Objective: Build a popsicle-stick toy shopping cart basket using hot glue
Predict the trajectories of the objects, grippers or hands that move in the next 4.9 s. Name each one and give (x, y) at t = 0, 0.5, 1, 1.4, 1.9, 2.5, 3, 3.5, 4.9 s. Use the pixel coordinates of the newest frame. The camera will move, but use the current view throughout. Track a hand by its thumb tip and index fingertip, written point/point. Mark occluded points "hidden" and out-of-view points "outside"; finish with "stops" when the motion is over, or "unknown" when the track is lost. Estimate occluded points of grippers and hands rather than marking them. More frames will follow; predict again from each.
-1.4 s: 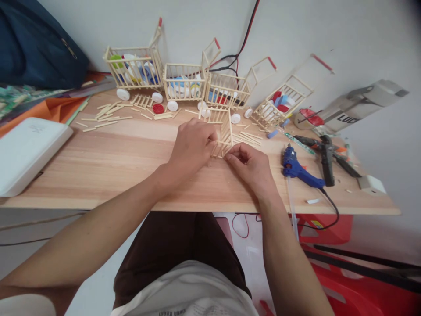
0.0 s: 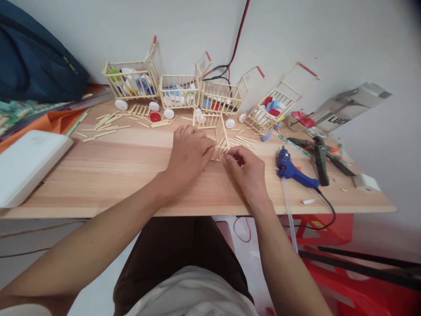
left hand: (213, 148)/(215, 151) (214, 148)/(215, 154) (214, 148)/(216, 153) (227, 150)/(223, 147) (228, 146)/(223, 151) (226, 148)/(223, 152) (225, 148)/(223, 151) (225, 148)/(223, 151) (211, 167)/(213, 161)

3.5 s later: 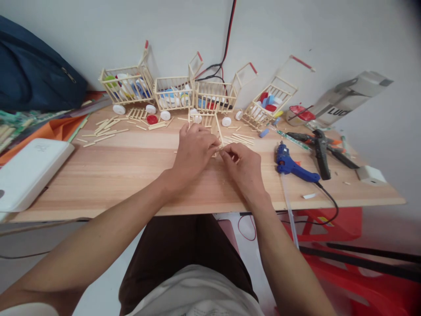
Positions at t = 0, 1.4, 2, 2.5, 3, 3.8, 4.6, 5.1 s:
unfinished wooden stick basket frame: (206, 131) (199, 135) (196, 134) (196, 132) (197, 130) (197, 131) stops
left hand: (220, 146)/(219, 150) (207, 166)/(209, 160) (208, 163)/(205, 159) (209, 150)/(205, 153) (210, 150)/(208, 152) (208, 150)/(210, 153) (207, 150)/(208, 152) (203, 150)/(204, 152)
right hand: (225, 153)/(222, 159) (218, 151)/(216, 155) (216, 146)/(213, 149) (215, 141)/(213, 144) unknown

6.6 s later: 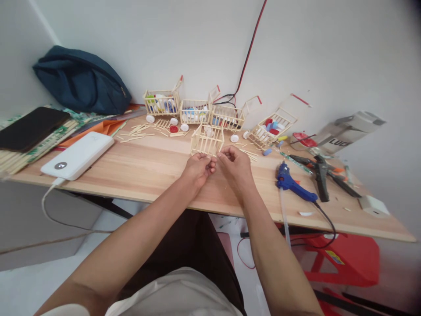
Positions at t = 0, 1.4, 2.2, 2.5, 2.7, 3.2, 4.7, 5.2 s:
left hand: (213, 160)/(208, 155) (212, 159)/(210, 156) (190, 158)/(191, 153) (188, 155)/(193, 152) (187, 152)/(193, 150) (188, 151)/(195, 147) (183, 155)/(185, 158) (181, 162)/(184, 165)
right hand: (220, 154)/(219, 155) (219, 153)/(219, 156) (231, 154)/(226, 143) (202, 150)/(199, 146) (203, 149)/(200, 151) (202, 148)/(198, 150) (246, 163)/(252, 171) (233, 174)/(239, 184)

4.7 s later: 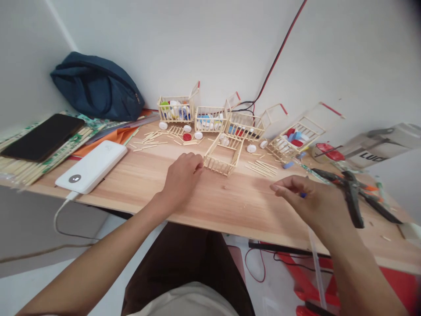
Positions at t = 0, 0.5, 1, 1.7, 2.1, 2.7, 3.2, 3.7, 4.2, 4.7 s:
short wooden stick: hidden hidden (198, 172) (198, 179) (197, 181) (196, 183) (198, 184) (197, 184) hidden hidden
left hand: (199, 168)/(201, 171) (196, 175)/(198, 177) (195, 182)/(194, 188) (193, 178)/(198, 183) (187, 186)/(194, 192) (190, 181)/(193, 187) (192, 180)/(197, 186) (191, 182)/(195, 186) (187, 186)/(192, 191) (183, 193)/(190, 199)
right hand: (272, 183)/(278, 191) (257, 194)/(262, 205) (251, 203)/(251, 209) (235, 200)/(235, 207) (234, 199)/(235, 211) (232, 206)/(229, 208) (234, 205)/(234, 208) (231, 206)/(231, 209) (229, 206)/(230, 210) (228, 207)/(228, 210)

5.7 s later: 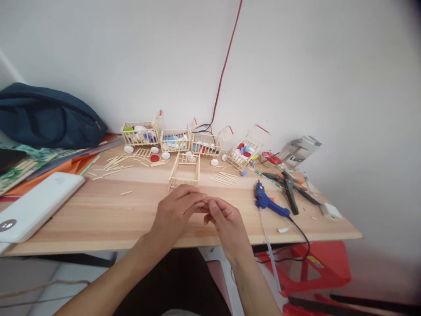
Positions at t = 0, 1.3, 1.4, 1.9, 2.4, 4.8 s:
left hand: (200, 199)/(208, 201) (237, 207)/(240, 204) (234, 208)/(234, 207) (230, 206)/(229, 219) (218, 213)/(219, 213) (159, 181)/(176, 167)
right hand: (210, 199)/(199, 202) (237, 203)/(234, 210) (236, 203)/(234, 212) (233, 215)/(231, 226) (258, 191)/(258, 202) (269, 206)/(269, 201)

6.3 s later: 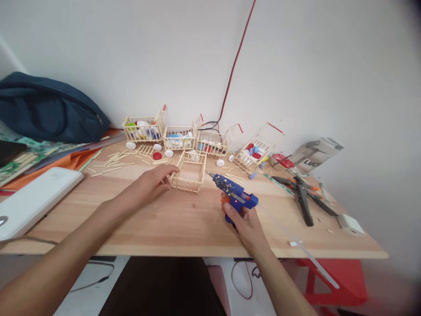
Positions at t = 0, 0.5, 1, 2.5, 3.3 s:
blue hot glue gun: (234, 193) (229, 189) (221, 198) (231, 196) (221, 173)
left hand: (168, 184)/(178, 173) (169, 179)/(177, 176) (173, 182)/(182, 179) (177, 190)/(185, 181) (170, 183)/(178, 177)
right hand: (224, 202)/(222, 197) (219, 200)/(213, 198) (216, 207)/(208, 207) (227, 203)/(216, 203) (217, 179)/(208, 176)

